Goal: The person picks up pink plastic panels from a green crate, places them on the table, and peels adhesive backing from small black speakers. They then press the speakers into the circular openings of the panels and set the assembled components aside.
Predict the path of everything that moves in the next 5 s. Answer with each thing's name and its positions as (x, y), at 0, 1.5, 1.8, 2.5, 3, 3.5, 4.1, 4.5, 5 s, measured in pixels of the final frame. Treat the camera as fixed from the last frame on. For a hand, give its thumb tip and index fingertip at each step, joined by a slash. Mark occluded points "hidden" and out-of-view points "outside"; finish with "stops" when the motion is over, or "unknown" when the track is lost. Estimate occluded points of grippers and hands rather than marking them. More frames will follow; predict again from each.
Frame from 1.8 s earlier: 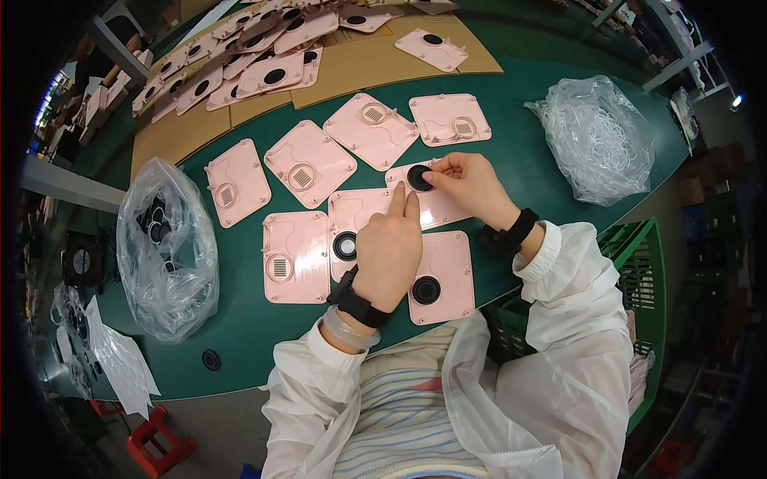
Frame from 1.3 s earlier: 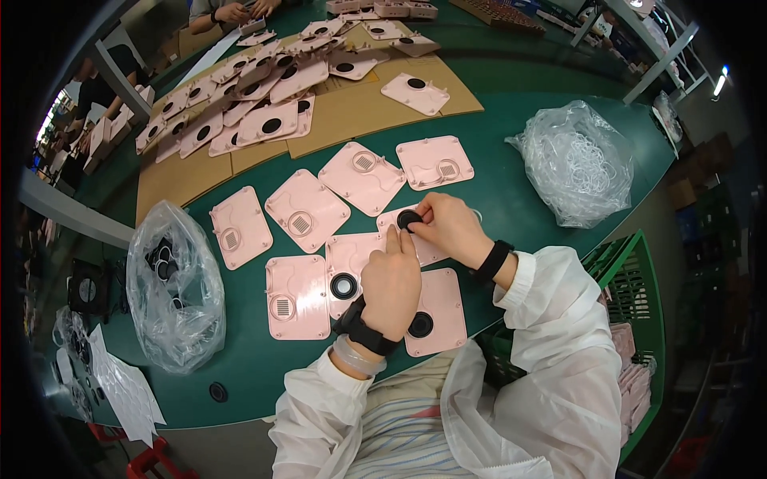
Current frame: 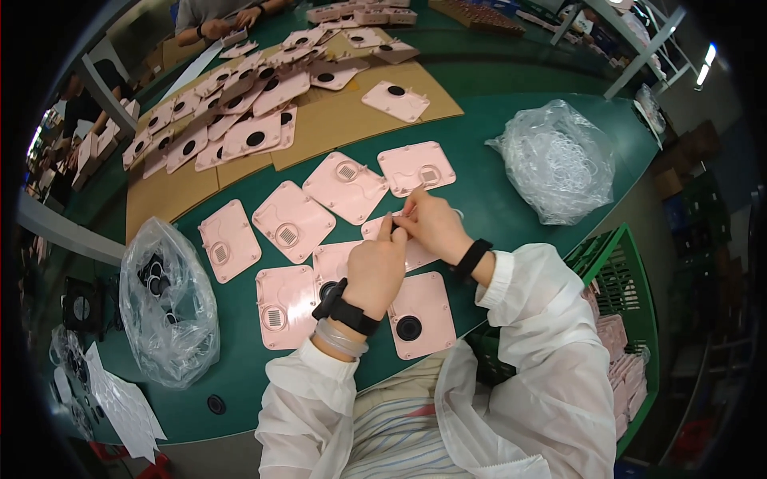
small round black speaker: hidden (384, 244) (378, 252) (376, 264) (372, 267) (368, 266) (382, 267) (383, 290) (344, 283)
stack of black speakers: hidden (364, 300) (363, 311) (354, 297) (350, 297) (353, 298) (353, 301) (344, 321) hidden
left hand: (389, 252)/(391, 241) (350, 256)/(377, 266) (363, 265)/(374, 272) (380, 279)/(381, 276) (376, 279)/(376, 278) (374, 279)/(369, 274) (379, 287)/(376, 283) (364, 301)/(371, 305) (310, 364)/(299, 343)
right hand: (398, 218)/(411, 214) (409, 250)/(408, 243) (411, 272)/(401, 264) (396, 272)/(390, 263) (392, 277)/(388, 269) (390, 278)/(387, 270) (392, 261)/(387, 240) (423, 281)/(415, 265) (354, 285)/(355, 274)

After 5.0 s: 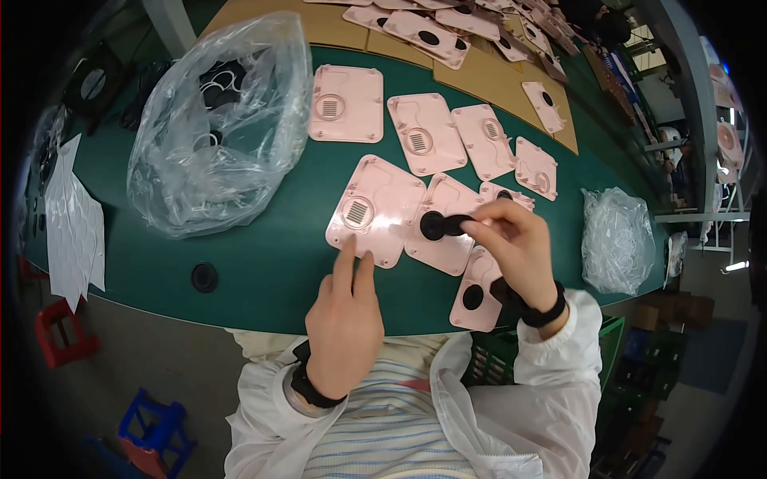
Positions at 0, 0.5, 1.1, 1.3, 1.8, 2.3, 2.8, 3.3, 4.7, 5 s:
small round black speaker: (457, 224) (364, 214) stops
small round black speaker: hidden hidden hidden hidden hidden hidden (431, 262) (466, 265) (452, 265) (453, 264)
stack of black speakers: hidden hidden hidden hidden hidden (326, 287) (403, 273) (427, 285) (418, 289) (417, 287)
left hand: (371, 286)/(374, 256) (353, 295)/(355, 248) (353, 293)/(357, 247) (353, 292)/(356, 247) (356, 289)/(356, 248) (336, 254)/(355, 226) (396, 228)/(421, 213) (461, 277)/(460, 277) (451, 280)/(449, 276) (450, 278)/(445, 277)
right hand: (469, 232)/(474, 223) (376, 212)/(382, 209) (374, 211)/(383, 209) (373, 218)/(386, 215) (364, 219)/(390, 193) (372, 210)/(389, 185) (448, 285)/(454, 268) (490, 271)/(483, 270) (469, 287)/(475, 276) (467, 287)/(473, 277)

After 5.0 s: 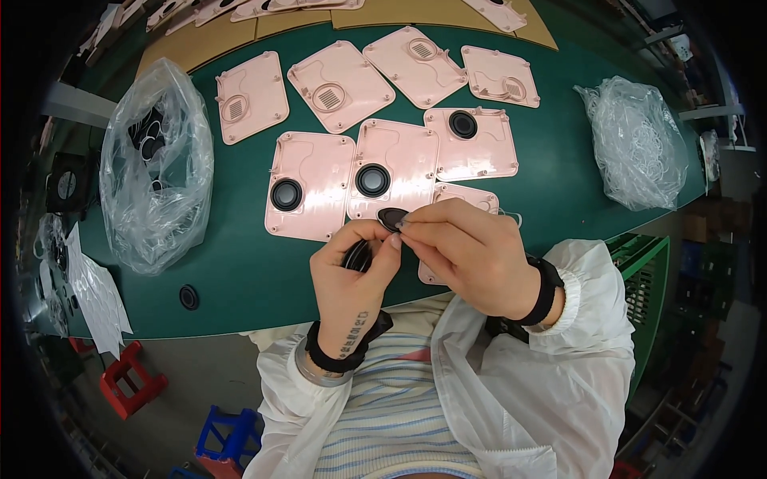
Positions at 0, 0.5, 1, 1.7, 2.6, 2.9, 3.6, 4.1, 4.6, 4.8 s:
small round black speaker: (393, 219) (390, 222) (394, 216) (418, 234) (351, 92) (326, 90) (324, 94) (324, 95) (323, 98) (328, 92)
stack of black speakers: (357, 256) (359, 256) (364, 255) (370, 270) hidden hidden hidden hidden hidden hidden
white adhesive backing ring: hidden hidden (395, 219) (433, 221) hidden hidden hidden hidden hidden hidden
left hand: (397, 237)/(391, 237) (395, 239)/(391, 236) (398, 238)/(395, 235) (409, 255)/(407, 252) (324, 185)/(328, 160) (323, 152)/(322, 123) (327, 154)/(323, 122) stops
right hand: (419, 243)/(416, 230) (414, 243)/(414, 229) (420, 236)/(417, 218) (453, 171)/(437, 172) (383, 93)/(388, 89) (345, 86)/(353, 87) (346, 91)/(354, 91) (344, 90)/(355, 90) (338, 101)/(356, 90) (342, 96)/(367, 77)

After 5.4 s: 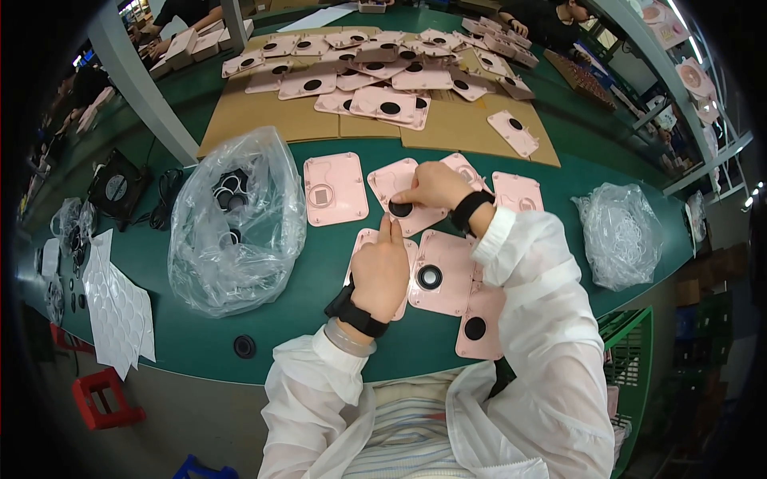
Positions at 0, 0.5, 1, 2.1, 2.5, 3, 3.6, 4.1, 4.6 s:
small round black speaker: hidden hidden hidden (481, 291) (464, 295) (459, 300) (459, 296) (458, 294) (466, 294)
stack of black speakers: hidden hidden hidden (457, 337) (438, 319) (438, 326) (435, 322) (447, 328) (443, 325)
left hand: (391, 252)/(389, 222) (388, 245)/(388, 215) (388, 234)/(389, 212) (463, 297)/(473, 306) (466, 307)/(466, 306) stops
right hand: (397, 203)/(422, 195) (402, 201)/(417, 188) (411, 192)/(415, 175) (502, 304)/(501, 297) (492, 305)/(491, 294) (483, 308)/(482, 298) (483, 310)/(483, 299) (480, 311)/(482, 299) (481, 301)/(479, 291)

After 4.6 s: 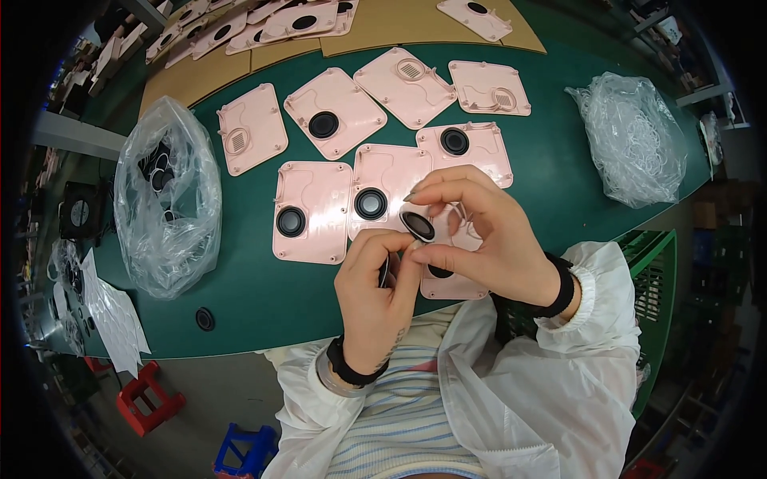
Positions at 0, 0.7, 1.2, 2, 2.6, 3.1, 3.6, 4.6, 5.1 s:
small round black speaker: (417, 225) (413, 228) (266, 123) (246, 133) (246, 137) (260, 133) (235, 139) stops
small round black speaker: hidden hidden hidden hidden hidden hidden hidden (450, 202) (426, 222)
stack of black speakers: (387, 271) (360, 256) hidden hidden hidden hidden hidden (395, 252) (382, 261)
white adhesive backing ring: (416, 228) (490, 199) hidden hidden hidden hidden hidden hidden hidden
left hand: (416, 250)/(410, 244) (391, 240)/(395, 239) (272, 189)/(269, 170) (268, 188)/(249, 159) (272, 187)/(250, 159) (268, 190)/(250, 161) (233, 171)/(242, 152) (434, 231)/(435, 225) (417, 243)/(416, 236)
right hand: (432, 235)/(425, 221) (522, 203)/(523, 178) (296, 123)/(293, 105) (255, 126)/(264, 122) (251, 139)/(264, 121) (253, 131)/(285, 109) (232, 126)/(244, 116) (466, 202)/(468, 191) (453, 246)/(456, 233)

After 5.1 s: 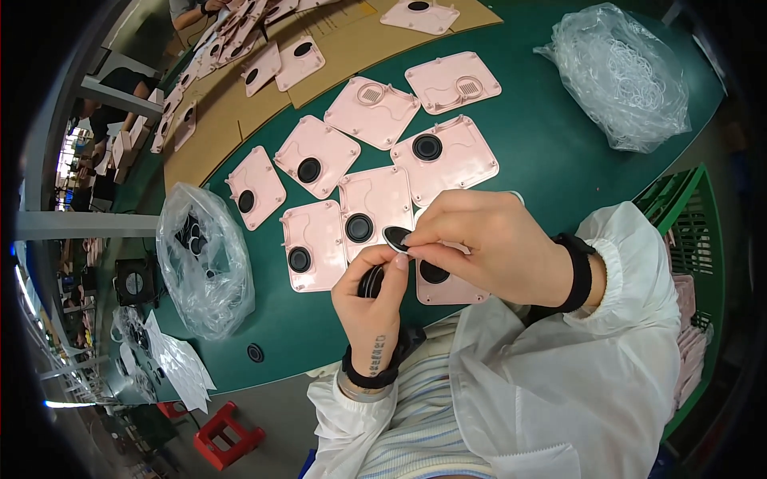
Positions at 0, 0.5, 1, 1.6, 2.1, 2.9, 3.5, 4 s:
small round black speaker: (399, 238) (396, 244) (389, 243) (392, 239) (421, 235) (499, 55) (487, 108) (485, 120)
stack of black speakers: (372, 281) (370, 283) (377, 288) (386, 278) (390, 265) hidden hidden hidden
left hand: (401, 258)/(400, 252) (401, 259)/(399, 254) (402, 257)/(396, 253) (408, 256)/(410, 252) (410, 251)/(421, 250) (455, 300)/(464, 264) (452, 302)/(452, 269) (452, 303)/(454, 269)
right hand: (425, 256)/(423, 243) (423, 255)/(420, 243) (424, 257)/(420, 248) (416, 243)/(407, 226) (470, 212)/(465, 188) (508, 53)/(507, 56) (491, 101)/(496, 106) (488, 113)/(491, 117)

